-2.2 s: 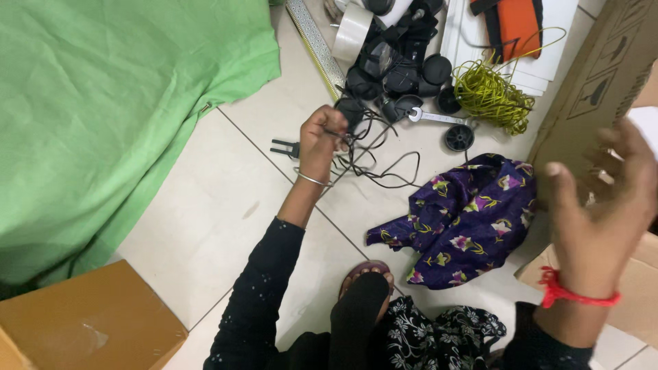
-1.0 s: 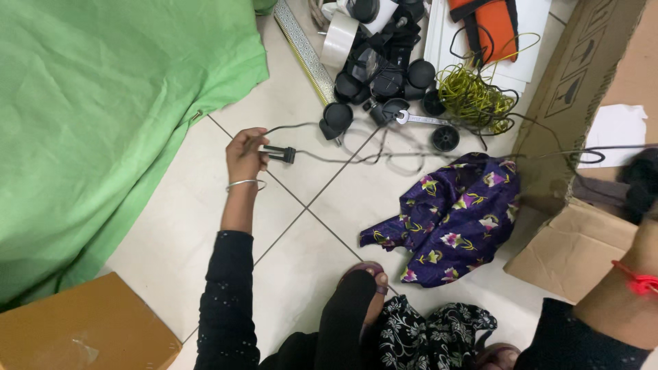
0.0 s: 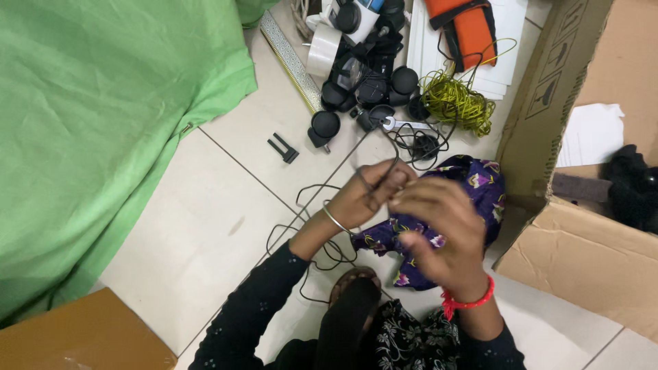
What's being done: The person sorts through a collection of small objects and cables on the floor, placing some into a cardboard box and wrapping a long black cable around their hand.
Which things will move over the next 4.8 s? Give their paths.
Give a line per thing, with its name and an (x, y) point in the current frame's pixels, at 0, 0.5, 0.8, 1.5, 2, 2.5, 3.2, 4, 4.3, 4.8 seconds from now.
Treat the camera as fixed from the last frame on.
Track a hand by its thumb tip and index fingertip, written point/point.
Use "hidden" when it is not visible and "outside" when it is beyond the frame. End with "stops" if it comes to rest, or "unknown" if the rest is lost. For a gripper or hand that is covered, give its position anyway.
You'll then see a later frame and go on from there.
long black cable: (355, 190) (307, 213) (299, 182) (319, 209) (333, 205) (331, 204) (336, 213) (342, 221) (317, 220) (318, 221)
purple floral cloth: (463, 200) (440, 224) (435, 219) (430, 234) (478, 224) (439, 238) (401, 287) (463, 257) (406, 255) (414, 223)
left hand: (402, 183)/(413, 184) (277, 127)/(206, 93) (419, 169)/(412, 133) (348, 111)/(356, 130) (403, 266)/(390, 265) (405, 257)/(412, 230) (366, 163)/(398, 191) (368, 146)/(371, 164) (395, 219)/(391, 209) (382, 239)/(387, 230)
right hand: (398, 233)/(400, 206) (408, 228)/(439, 177) (430, 214)/(433, 190) (447, 198)/(448, 206) (526, 156)/(512, 152) (455, 181)/(475, 187) (366, 293)/(341, 295) (493, 220)/(473, 196) (404, 193)/(395, 210) (453, 165)/(437, 161)

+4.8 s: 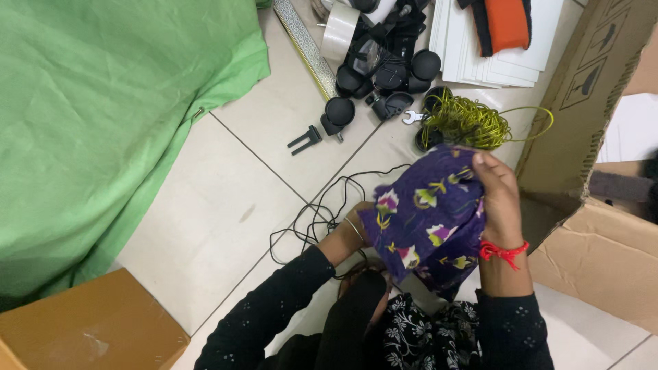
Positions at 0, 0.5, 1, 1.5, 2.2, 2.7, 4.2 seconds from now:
long black cable: (329, 211) (396, 197) (339, 197) (337, 196) (403, 186) (367, 169) (343, 185)
purple floral cloth: (432, 218) (424, 270) (545, 230) (512, 229) (385, 273) (394, 253) (518, 188)
left hand: (395, 231)/(400, 222) (418, 168)/(425, 137) (237, 103)/(250, 119) (284, 104)/(257, 60) (393, 181)/(408, 136) (397, 163)/(410, 161) (390, 150)/(427, 147)
right hand: (476, 158)/(459, 153) (424, 219)/(406, 194) outside/(638, 183) (587, 188)/(579, 195) (369, 224)/(365, 217) (398, 195)/(400, 201) (628, 187)/(604, 188)

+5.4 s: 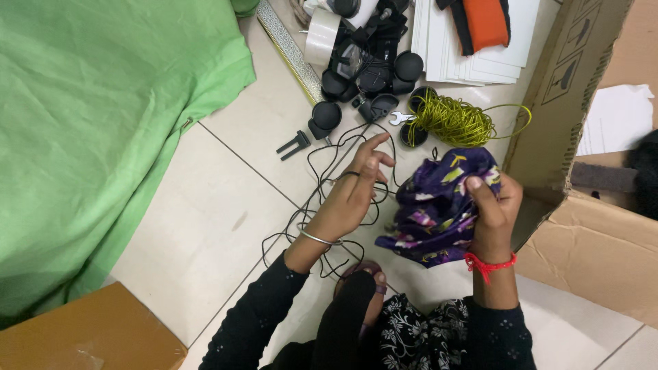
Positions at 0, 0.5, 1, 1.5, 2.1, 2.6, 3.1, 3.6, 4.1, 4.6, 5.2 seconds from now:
long black cable: (324, 195) (318, 185) (340, 222) (333, 212) (331, 209) (326, 222) (326, 202) (336, 216) (368, 201) (337, 238) (325, 185)
purple floral cloth: (442, 206) (417, 202) (402, 222) (424, 233) (463, 204) (395, 221) (405, 237) (422, 220) (468, 216) (415, 207) (451, 216)
left hand: (370, 156)/(387, 143) (371, 140)/(353, 77) (318, 106)/(328, 138) (287, 60)/(305, 102) outside/(197, 33) (278, 21)/(307, 72) (101, 71)/(131, 98) (352, 145)/(359, 135) (389, 156)/(379, 158) (396, 160)/(381, 171) (133, 78)/(162, 112)
right hand: (469, 176)/(461, 183) (367, 201)/(371, 177) (385, 180)/(393, 190) (403, 201)/(406, 210) (509, 174)/(493, 178) (397, 178)/(394, 143) (416, 214)/(408, 207) (446, 200)/(442, 200) (497, 200)/(513, 159) (412, 209)/(405, 188) (467, 200)/(464, 183)

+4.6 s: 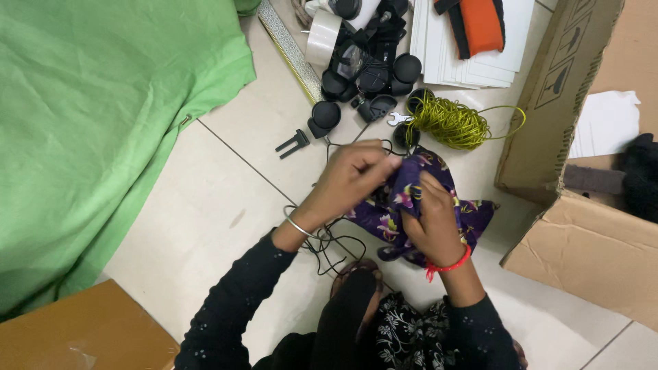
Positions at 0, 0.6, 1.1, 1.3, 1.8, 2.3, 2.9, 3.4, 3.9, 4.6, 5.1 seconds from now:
long black cable: (334, 236) (322, 184) (329, 199) (326, 198) (342, 172) (317, 170) (338, 183) (362, 158) (317, 182) (333, 175) (373, 140)
purple floral cloth: (411, 206) (446, 214) (411, 220) (417, 213) (428, 203) (448, 228) (425, 217) (425, 213) (460, 216) (423, 223) (414, 226)
left hand: (393, 158)/(378, 170) (127, 73)/(157, 109) (406, 171)/(412, 183) (397, 154)/(400, 186) (314, 101)/(355, 114) (59, 79)/(131, 100) (406, 167)/(417, 179) (375, 138)/(384, 160) (347, 116)/(317, 69) (408, 166)/(409, 181) (359, 103)/(371, 124)
right hand: (408, 207)/(401, 187) (461, 199)/(458, 182) (416, 207)/(415, 200) (407, 209)/(407, 194) (415, 183)/(414, 169) (441, 215)/(438, 196) (395, 209)/(393, 202) (401, 206)/(400, 197) (503, 193)/(507, 179) (412, 212)/(408, 208) (404, 201)/(399, 201)

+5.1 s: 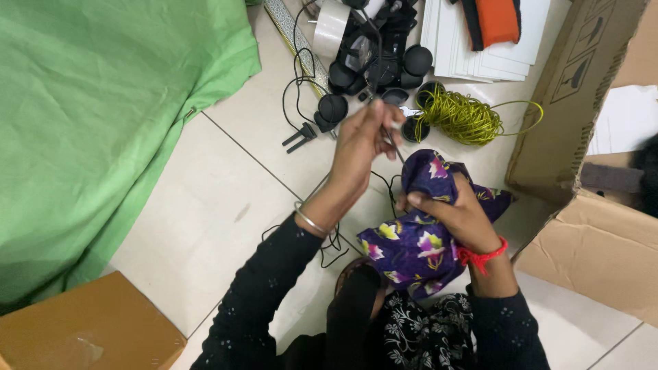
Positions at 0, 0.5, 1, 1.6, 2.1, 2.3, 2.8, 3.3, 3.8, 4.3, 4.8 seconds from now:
long black cable: (380, 139) (381, 102) (360, 121) (478, 227) (528, 163) (524, 148) outside (517, 168) (572, 153) (545, 168) (560, 140)
purple floral cloth: (422, 226) (440, 240) (487, 251) outside outside outside outside outside outside outside outside
left hand: (367, 101)/(379, 122) (339, 2)/(356, 22) outside (651, 8)/(600, 19) outside outside outside outside outside outside outside
right hand: (412, 201)/(406, 201) (426, 203)/(424, 199) (484, 236)/(477, 215) (623, 173)/(647, 178) outside outside outside outside outside outside outside

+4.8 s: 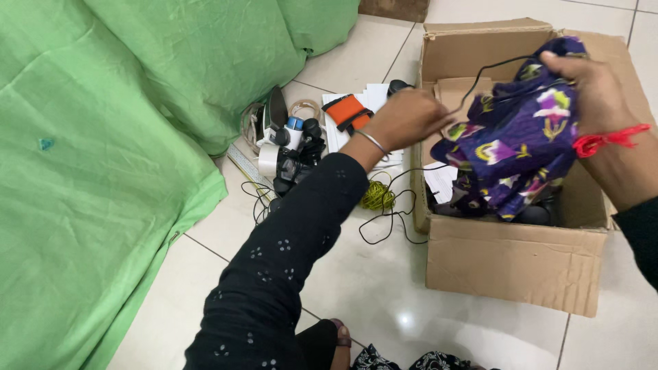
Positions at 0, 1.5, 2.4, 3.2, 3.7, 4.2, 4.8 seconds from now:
long black cable: (401, 200) (401, 216) (405, 106) (392, 222) (408, 191) (400, 216) (395, 215)
purple floral cloth: (514, 134) (490, 185) (509, 197) (465, 181) (533, 143) (465, 182) (488, 191)
left hand: (459, 122)/(437, 127) (392, 4)/(384, 38) (322, 46)/(315, 71) (463, 114)/(448, 114) (421, 125)/(412, 124) (431, 132)/(434, 129) (410, 135)/(402, 131)
right hand: (542, 61)/(538, 66) (479, 143)/(474, 148) (488, 151)/(492, 150) (470, 136)/(457, 127) (593, 80)/(590, 85) (454, 132)/(451, 136) (464, 150)/(467, 152)

